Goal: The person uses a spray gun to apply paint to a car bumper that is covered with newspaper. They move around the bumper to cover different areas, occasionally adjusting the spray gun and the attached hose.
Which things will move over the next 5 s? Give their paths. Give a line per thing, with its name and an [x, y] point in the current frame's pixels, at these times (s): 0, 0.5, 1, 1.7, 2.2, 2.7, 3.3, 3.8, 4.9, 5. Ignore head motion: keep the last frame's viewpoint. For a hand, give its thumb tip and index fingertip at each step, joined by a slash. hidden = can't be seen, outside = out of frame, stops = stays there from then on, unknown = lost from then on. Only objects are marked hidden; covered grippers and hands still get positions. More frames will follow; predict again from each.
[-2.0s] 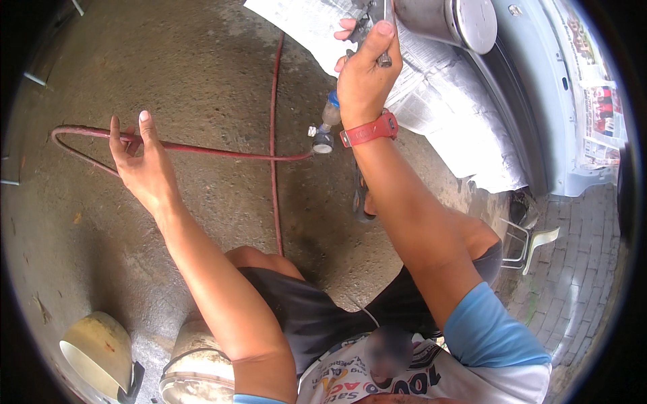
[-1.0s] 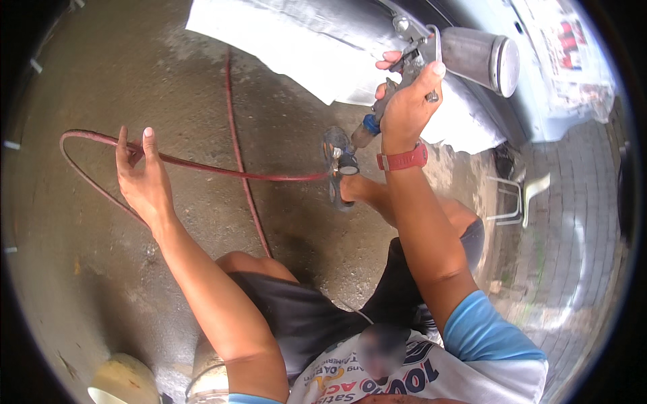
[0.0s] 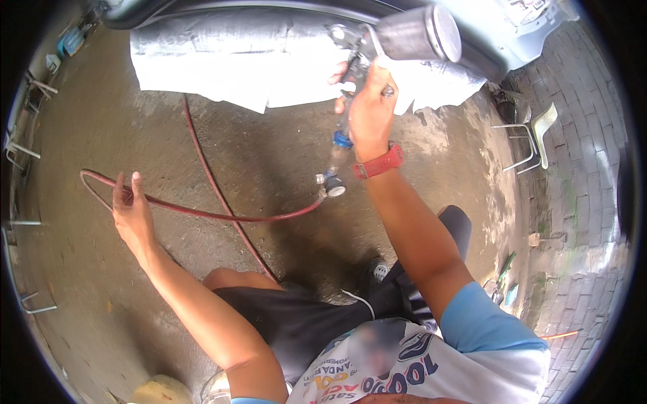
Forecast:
metal spray gun with paint cup: [362, 53] [483, 110] [515, 120] [440, 112] [497, 120] [412, 102] [213, 69] [190, 63] [175, 57] [169, 61]
red air hose: [162, 204] [247, 175] [297, 168] [250, 189] [306, 194] [220, 183] [126, 193] [103, 189] [88, 186] [89, 190]
left hand: [137, 175]/[121, 178] [261, 170]/[234, 153] [333, 183]/[313, 151] [279, 166]/[253, 151] [362, 216]/[340, 171] [276, 184]/[245, 151] [165, 179]/[142, 174] [133, 188]/[112, 186] [122, 185]/[97, 189] [121, 185]/[93, 193]
right hand: [383, 57]/[347, 63] [497, 113]/[475, 105] [524, 122]/[510, 115] [454, 119]/[433, 106] [505, 124]/[494, 115] [423, 109]/[410, 93] [208, 83]/[217, 60] [190, 61]/[190, 50] [177, 52]/[182, 37] [166, 57]/[171, 45]

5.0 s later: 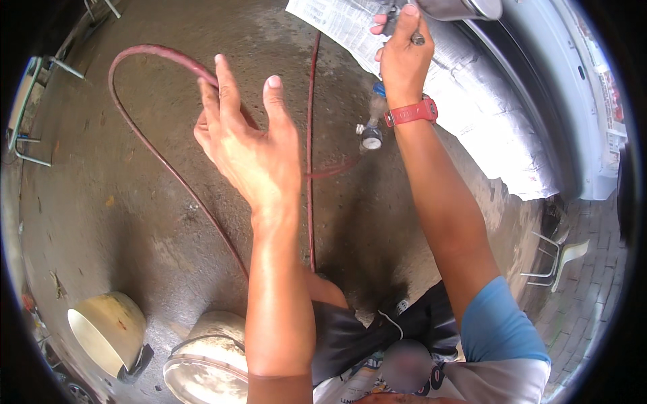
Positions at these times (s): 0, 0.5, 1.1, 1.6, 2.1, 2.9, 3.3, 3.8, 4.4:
metal spray gun with paint cup: [398, 12] [349, 38] [273, 19] [302, 28] outside outside outside [543, 96] [547, 130]
red air hose: [187, 63] [179, 47] stops
left hand: [273, 81]/[218, 64] [356, 90]/[331, 59] [278, 17]/[303, 26] outside outside outside outside [556, 113]/[511, 110] [461, 182]/[434, 89]
right hand: [410, 9]/outside [329, 60]/[363, 29] [527, 219]/[520, 175] [540, 198]/[527, 176] [536, 205]/[522, 180] [535, 233]/[521, 200] [528, 231]/[519, 200] [521, 229]/[531, 203] [551, 126]/[550, 130]

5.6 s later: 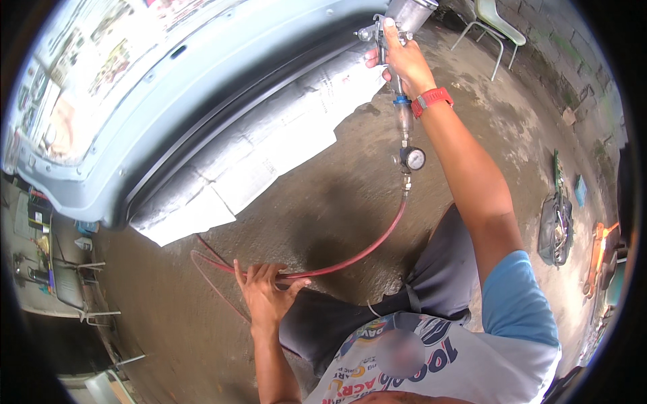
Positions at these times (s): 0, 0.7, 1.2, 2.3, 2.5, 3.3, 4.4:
metal spray gun with paint cup: [382, 38] [416, 29] [413, 57] [317, 135] [296, 146] [347, 131] [341, 80]
red air hose: [293, 276] [348, 241] [352, 216] [314, 224] [308, 226] [304, 212] [317, 176]
left hand: [312, 280]/[281, 268] [376, 228]/[352, 220] [389, 202]/[363, 192] [384, 205]/[354, 204] [380, 209]/[352, 212] [379, 208]/[348, 206] [353, 305]/[340, 321]
right hand: [385, 19]/[373, 40] [427, 17]/[404, 27] [419, 56]/[403, 64] [325, 150]/[315, 142] [310, 164]/[298, 153] [349, 144]/[345, 132] [347, 86]/[334, 75]

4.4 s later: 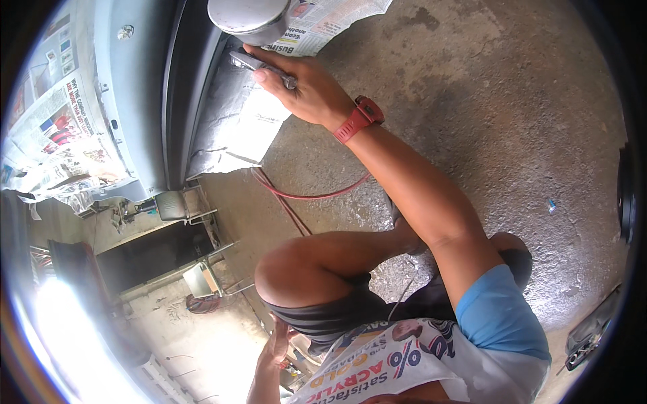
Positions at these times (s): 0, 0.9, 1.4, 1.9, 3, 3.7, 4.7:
metal spray gun with paint cup: [251, 61] outside hidden hidden hidden hidden hidden
left hand: [278, 313]/[295, 303] [380, 248]/[363, 190] [495, 142]/[493, 91] [417, 66]/[396, 48] [452, 208]/[367, 184] [459, 59]/[403, 35] [493, 18]/outside
right hand: [255, 77]/[245, 51] outside unknown

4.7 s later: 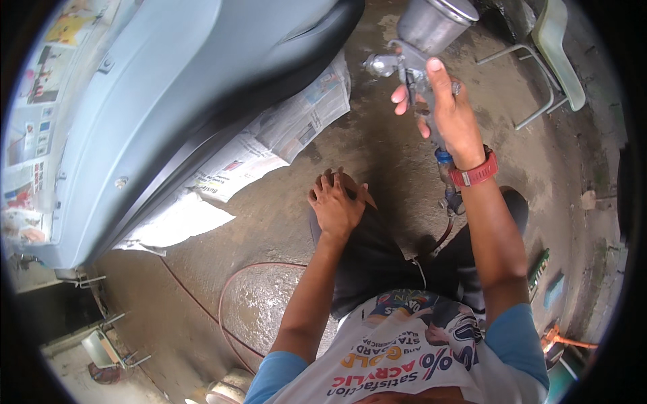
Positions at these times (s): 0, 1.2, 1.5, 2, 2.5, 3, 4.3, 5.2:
metal spray gun with paint cup: [414, 67] [446, 34] [421, 30] [414, 23] outside outside outside outside
left hand: [362, 186]/[337, 167] [371, 197]/[341, 186] [408, 213]/[381, 210] [468, 203]/[446, 204] [470, 111]/[447, 105] [480, 142]/[454, 140] [420, 97]/[407, 94] [517, 186]/[516, 205]
right hand: [431, 55]/[401, 74] outside/[422, 12] [445, 31]/[413, 58] [435, 22]/[400, 38] outside/[432, 9] outside outside outside

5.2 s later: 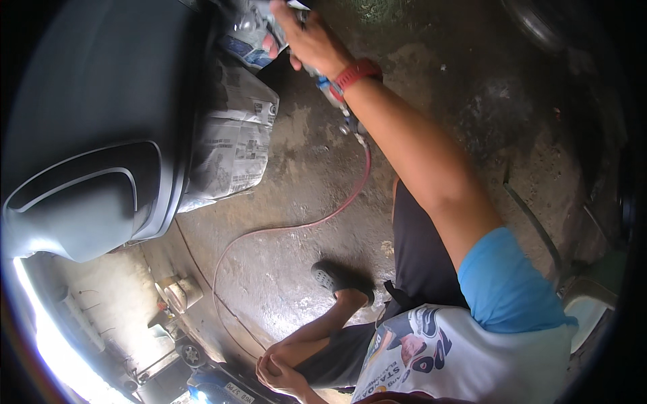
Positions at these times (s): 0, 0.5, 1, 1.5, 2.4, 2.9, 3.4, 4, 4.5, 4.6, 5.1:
metal spray gun with paint cup: [273, 18] [281, 21] [243, 138] [258, 85] [238, 185] [220, 194] [243, 168] [206, 186] outside outside [220, 89]
left hand: [272, 357]/[267, 359] [271, 360]/[266, 362] [271, 354]/[266, 356] [267, 350]/[261, 353] [268, 347]/[261, 348] [265, 347]/[259, 345] [269, 345]/[262, 343] [269, 339]/[263, 339] [282, 357]/[272, 355] [283, 359]/[273, 357] [292, 321]/[274, 315]
right hand: [270, 2]/[271, 36] [285, 6]/[272, 35] [255, 158]/[247, 150] [266, 93]/[250, 86] [260, 200]/[238, 190] [242, 212]/[225, 203] [257, 191]/[242, 181] [211, 200]/[212, 194] outside/[261, 2] outside [201, 86]/[231, 103]

